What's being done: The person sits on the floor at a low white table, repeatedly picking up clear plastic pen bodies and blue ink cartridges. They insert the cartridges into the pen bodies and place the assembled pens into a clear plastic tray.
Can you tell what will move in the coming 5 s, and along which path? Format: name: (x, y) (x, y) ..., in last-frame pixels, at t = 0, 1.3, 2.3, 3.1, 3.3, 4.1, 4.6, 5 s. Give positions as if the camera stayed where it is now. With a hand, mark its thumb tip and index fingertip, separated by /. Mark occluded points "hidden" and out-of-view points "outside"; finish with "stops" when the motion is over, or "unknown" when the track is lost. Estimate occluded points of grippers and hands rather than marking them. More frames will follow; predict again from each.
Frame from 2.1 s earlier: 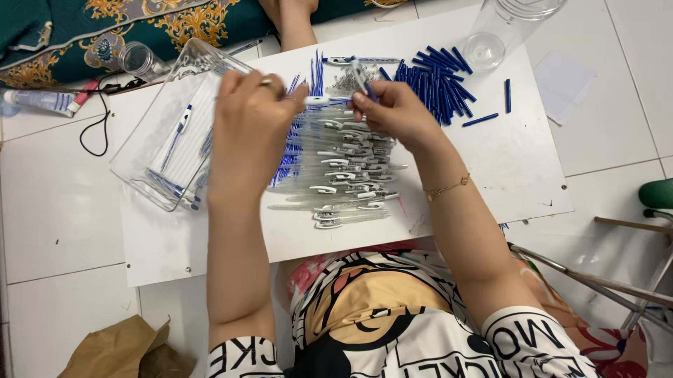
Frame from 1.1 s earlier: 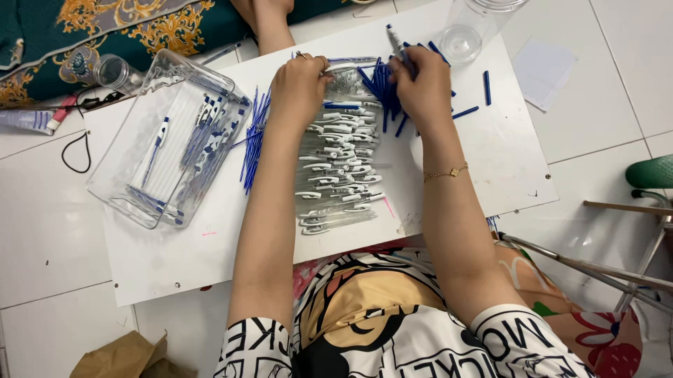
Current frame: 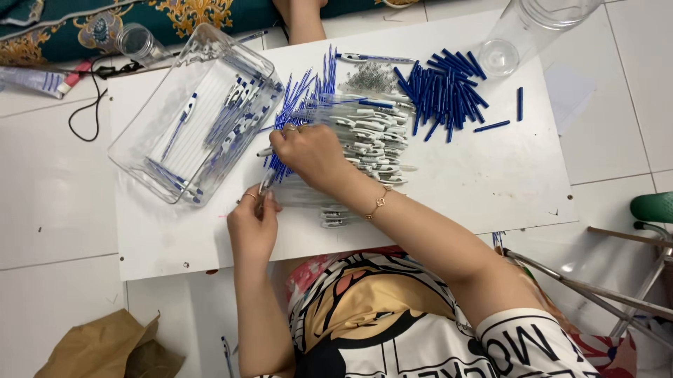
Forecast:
blue and white click pen: (286, 147) (392, 84) (397, 83) (387, 113) (387, 114) (387, 128) (408, 83) (421, 86)
clear pen with white clip: (263, 191) (336, 150) hidden hidden hidden hidden hidden hidden
clear pen with white clip: (180, 126) (180, 126) (194, 122) (331, 108) (331, 101) (338, 100) (356, 127) (340, 114)
left hand: (268, 194)/(270, 190) (358, 164)/(359, 141) (206, 126)/(191, 118) (324, 93)/(343, 102) (322, 90)/(347, 99) (335, 97)/(355, 97) (358, 118)/(365, 136) (337, 109)/(359, 116)
right hand: (289, 139)/(283, 140) (375, 88)/(375, 111) (381, 80)/(385, 106) (353, 94)/(348, 97) (355, 94)/(356, 108) (346, 97)/(351, 111) (371, 87)/(379, 119) (436, 54)/(387, 82)

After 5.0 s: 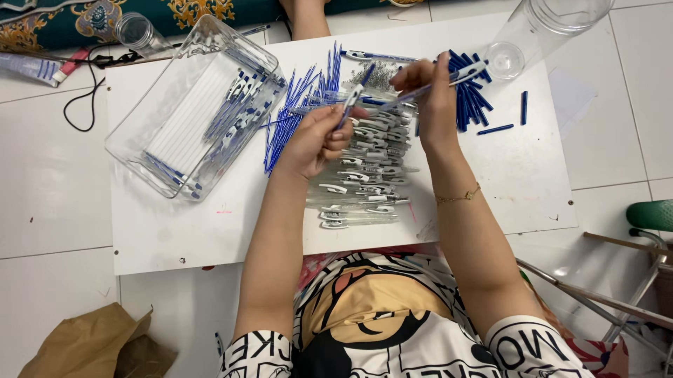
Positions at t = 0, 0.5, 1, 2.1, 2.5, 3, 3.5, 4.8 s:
blue and white click pen: (429, 88) (400, 97) (388, 116) (503, 56) (459, 71) (407, 76) (438, 68) (291, 155)
clear pen with white clip: (346, 113) (344, 109) (341, 103) (365, 114) (346, 105) (361, 75) (347, 68) (224, 150)
thin blue ink cartridge: hidden hidden hidden hidden hidden (379, 84) (401, 76) hidden
dark blue pen plunger: (367, 75) (361, 72) (354, 65) (486, 37) hidden hidden hidden hidden
left hand: (343, 108)/(365, 115) (340, 101)/(359, 107) (340, 101)/(357, 103) (367, 115)/(382, 115) (346, 109)/(352, 95) (365, 76)/(370, 77) (347, 73)/(341, 46) (224, 148)/(225, 138)
right hand: (446, 56)/(395, 82) (377, 80)/(370, 85) (361, 91)/(356, 92) (477, 34)/(467, 57) (466, 85)/(461, 81) (387, 83)/(383, 92) (430, 70)/(438, 89) (290, 138)/(298, 146)

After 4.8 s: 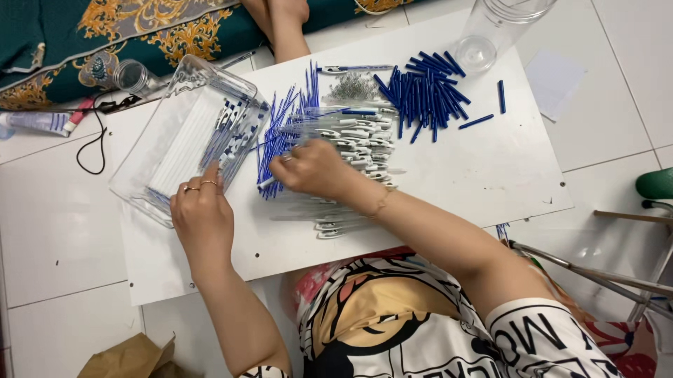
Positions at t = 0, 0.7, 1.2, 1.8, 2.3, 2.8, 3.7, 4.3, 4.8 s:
blue and white click pen: (280, 176) (399, 83) (414, 77) (405, 81) (398, 93) (386, 120) (353, 159) (416, 111) (402, 91)
clear pen with white clip: (213, 181) (332, 173) (333, 177) hidden hidden hidden hidden hidden hidden
clear pen with white clip: hidden hidden hidden hidden (208, 130) (301, 107) (316, 125) (325, 125) (348, 139)
dark blue pen plunger: hidden hidden hidden hidden hidden hidden (326, 94) (339, 97) (375, 114)
left hand: (216, 179)/(216, 168) (333, 180)/(346, 169) (338, 187)/(345, 171) (210, 147)/(194, 139) (217, 138)/(201, 145) (301, 112)/(318, 100) (315, 131)/(312, 115) (334, 134)/(324, 118) (352, 146)/(352, 132)
right hand: (276, 161)/(285, 167) (380, 82)/(396, 83) (390, 74)/(411, 74) (383, 79)/(407, 82) (370, 92)/(401, 95) (385, 91)/(342, 108) (323, 136)/(331, 142) (392, 86)/(380, 103) (375, 91)/(399, 120)

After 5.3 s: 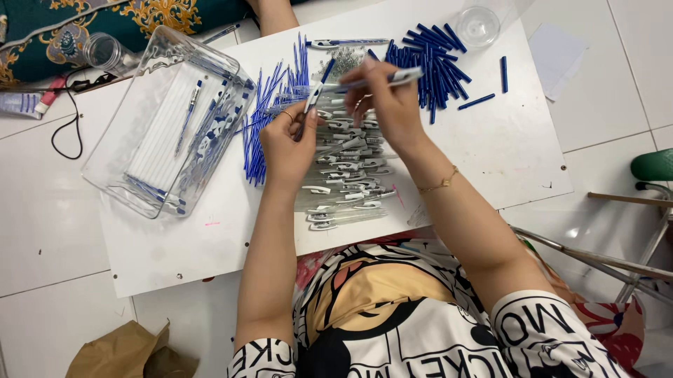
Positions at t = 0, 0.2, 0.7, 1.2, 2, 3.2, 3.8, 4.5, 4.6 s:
blue and white click pen: (374, 81) (362, 92) (344, 116) (356, 129) (430, 58) (407, 55) (418, 49) (311, 116) (283, 122)
clear pen with white clip: (308, 108) (305, 106) (298, 102) (300, 102) (323, 116) (298, 70) (328, 57) (236, 124) (231, 135)
thin blue ink cartridge: hidden hidden hidden hidden hidden (362, 73) (375, 47) hidden hidden
dark blue pen plunger: (327, 70) (321, 67) (312, 62) (318, 62) hidden hidden hidden hidden hidden
left hand: (316, 113)/(312, 101) (312, 109)/(310, 101) (298, 105)/(295, 96) (303, 105)/(301, 95) (328, 119)/(328, 103) (323, 78)/(307, 52) (333, 66)/(332, 59) (241, 132)/(239, 125) (236, 144)/(235, 137)
right hand: (364, 63)/(342, 84) (342, 79)/(331, 84) (318, 97)/(314, 98) (327, 105)/(324, 103) (419, 56)/(436, 78) (386, 54)/(389, 77) (401, 43)/(398, 63) (306, 126)/(301, 110) (288, 125)/(276, 115)

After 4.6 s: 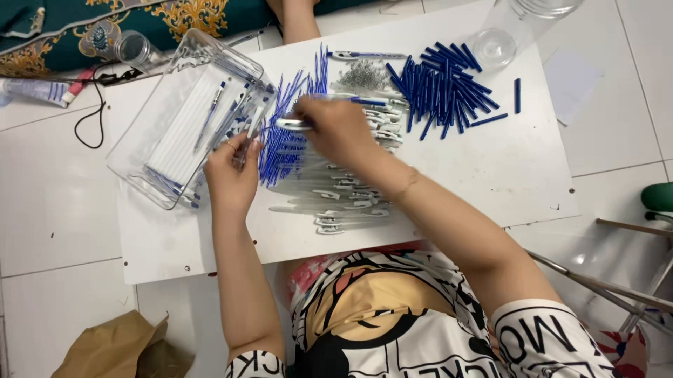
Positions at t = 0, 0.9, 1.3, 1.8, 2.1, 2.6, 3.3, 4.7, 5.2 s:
blue and white click pen: (302, 125) (371, 83) (403, 66) (407, 64) (397, 62) (424, 65) (377, 109) (391, 73) (395, 89)
clear pen with white clip: (250, 133) (316, 147) (339, 147) hidden hidden hidden hidden hidden hidden
clear pen with white clip: (209, 116) (209, 116) (209, 116) (209, 116) (208, 108) (289, 82) (322, 97) (356, 125) (333, 112)
dark blue pen plunger: hidden hidden hidden hidden hidden hidden (323, 63) (375, 91) (343, 69)
left hand: (255, 143)/(254, 136) (318, 153)/(322, 136) (335, 158)/(352, 143) (285, 112)/(288, 105) (225, 110)/(202, 105) (282, 72)/(299, 84) (310, 94)/(332, 118) (352, 119)/(359, 140) (329, 104)/(340, 121)
right hand: (306, 128)/(296, 117) (336, 106)/(351, 79) (419, 42)/(385, 64) (426, 39)/(391, 63) (400, 44)/(398, 77) (410, 45)/(385, 68) (333, 97)/(346, 106) (372, 60)/(398, 95) (361, 69)/(354, 87)

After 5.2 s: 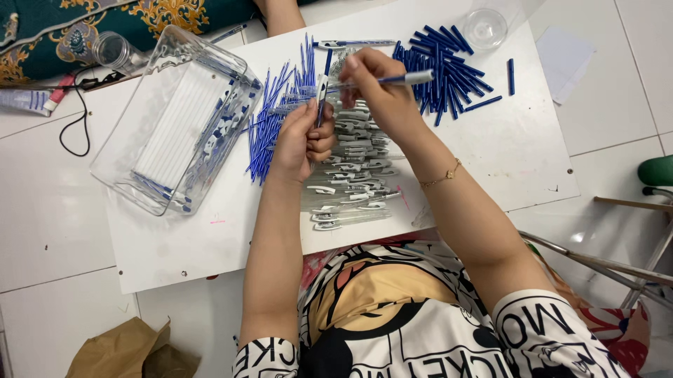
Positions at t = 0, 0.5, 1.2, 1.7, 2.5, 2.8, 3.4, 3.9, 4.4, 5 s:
blue and white click pen: (383, 81) (367, 102) (404, 101) (383, 50) (387, 49) (373, 54) (417, 31) (440, 26) (412, 29) (277, 118)
clear pen with white clip: (321, 108) (317, 102) (322, 100) (336, 108) (316, 92) (330, 78) (311, 60) (327, 62) (250, 90) (226, 167)
thin blue ink cartridge: hidden hidden hidden hidden hidden hidden (373, 57) (388, 39) (368, 43) hidden
dark blue pen plunger: (328, 62) (325, 57) (330, 56) (360, 57) hidden hidden hidden hidden hidden hidden
left hand: (315, 100)/(328, 117) (319, 100)/(330, 118) (330, 103)/(337, 118) (346, 111)/(350, 125) (324, 101)/(311, 97) (327, 83)/(322, 82) (323, 61)/(306, 66) (342, 64)/(338, 52) (267, 89)/(259, 78) (233, 168)/(237, 163)
right hand: (346, 62)/(340, 81) (333, 79)/(336, 93) (374, 67)/(353, 88) (355, 58)/(348, 65) (368, 45)/(359, 72) (357, 58)/(367, 81) (404, 34)/(403, 48) (421, 21)/(419, 32) (398, 29)/(398, 51) (278, 125)/(257, 97)

